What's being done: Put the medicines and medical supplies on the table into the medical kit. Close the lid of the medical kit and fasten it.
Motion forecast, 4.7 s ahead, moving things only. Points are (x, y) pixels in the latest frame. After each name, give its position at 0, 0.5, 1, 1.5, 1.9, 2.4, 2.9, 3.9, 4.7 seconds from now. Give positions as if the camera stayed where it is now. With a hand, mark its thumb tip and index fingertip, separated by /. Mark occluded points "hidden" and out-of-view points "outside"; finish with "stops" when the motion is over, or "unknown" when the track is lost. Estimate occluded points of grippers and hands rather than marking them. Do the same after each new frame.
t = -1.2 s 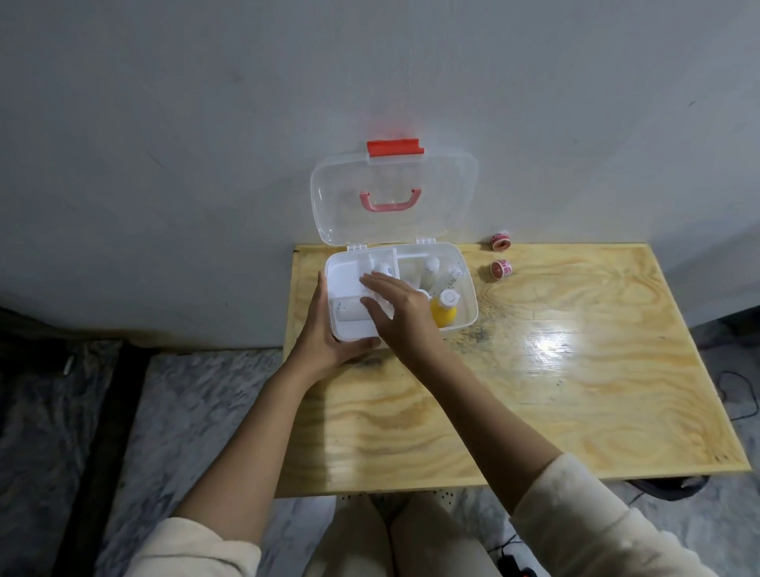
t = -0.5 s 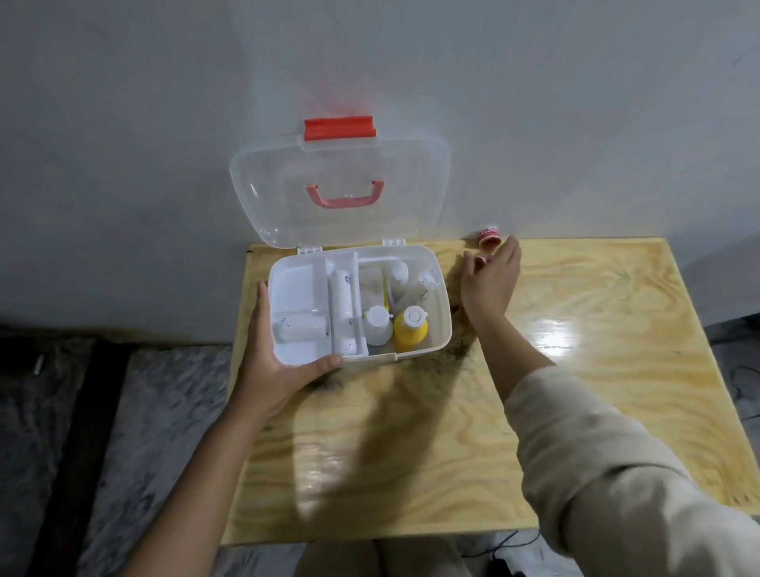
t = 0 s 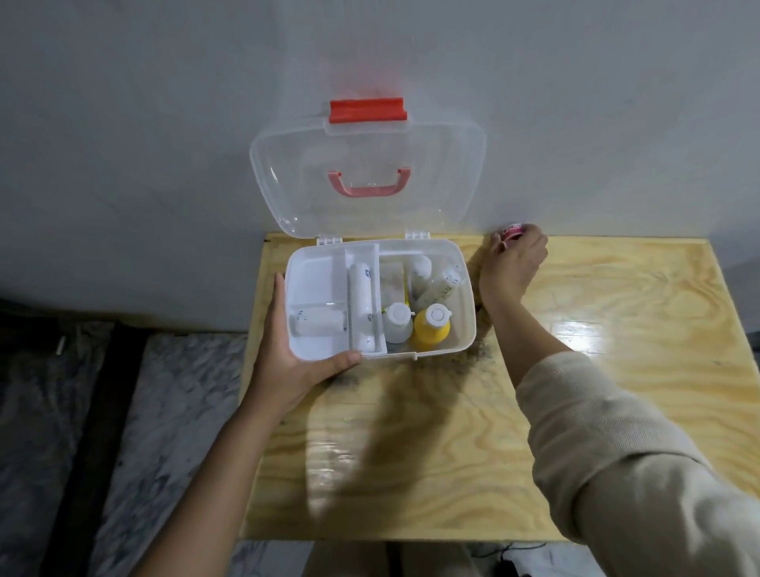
red and white tape roll: (511, 232) (512, 238) (309, 284) stops
left hand: (361, 353)/(284, 269) (361, 353)/(288, 270) (361, 352)/(304, 271) (357, 350)/(295, 270) (359, 351)/(307, 269) (360, 348)/(304, 267) (359, 349)/(300, 270) (355, 354)/(306, 265) (336, 326)/(307, 265)
right hand: (503, 237)/(523, 231) (501, 240)/(518, 230) (311, 295)/(310, 257) (314, 263)/(322, 268) (325, 298)/(320, 261) (328, 277)/(320, 251) (326, 282)/(324, 258) (472, 290)/(488, 259) (443, 336)/(439, 315)

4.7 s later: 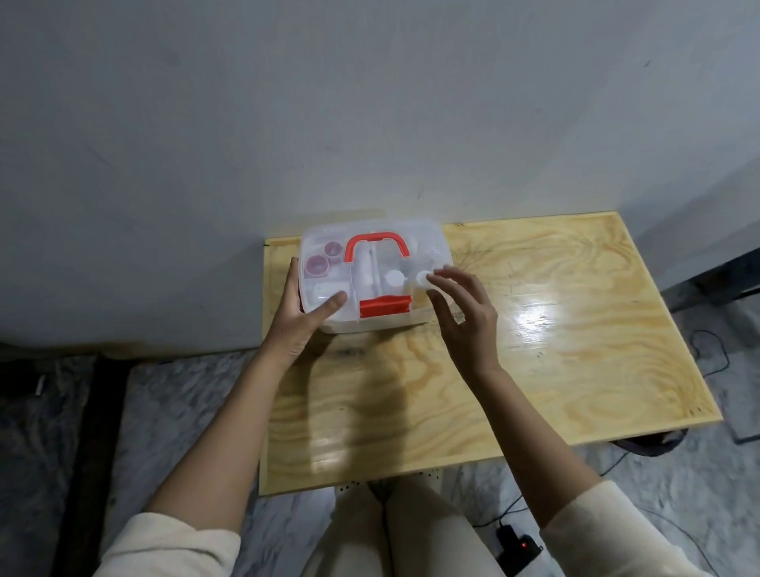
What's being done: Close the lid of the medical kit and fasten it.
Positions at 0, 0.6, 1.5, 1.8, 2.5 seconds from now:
clear plastic medical kit with red handle: (376, 276) (377, 276) (377, 275) (407, 269) (454, 235)
left hand: (349, 291)/(312, 254) (341, 285)/(298, 253) (348, 285)/(302, 248) (381, 275)/(336, 237) (440, 236)/(390, 204)
right hand: (431, 290)/(426, 276) (397, 316)/(400, 286) (409, 277)/(451, 237) (439, 269)/(480, 234) (491, 229)/(523, 199)

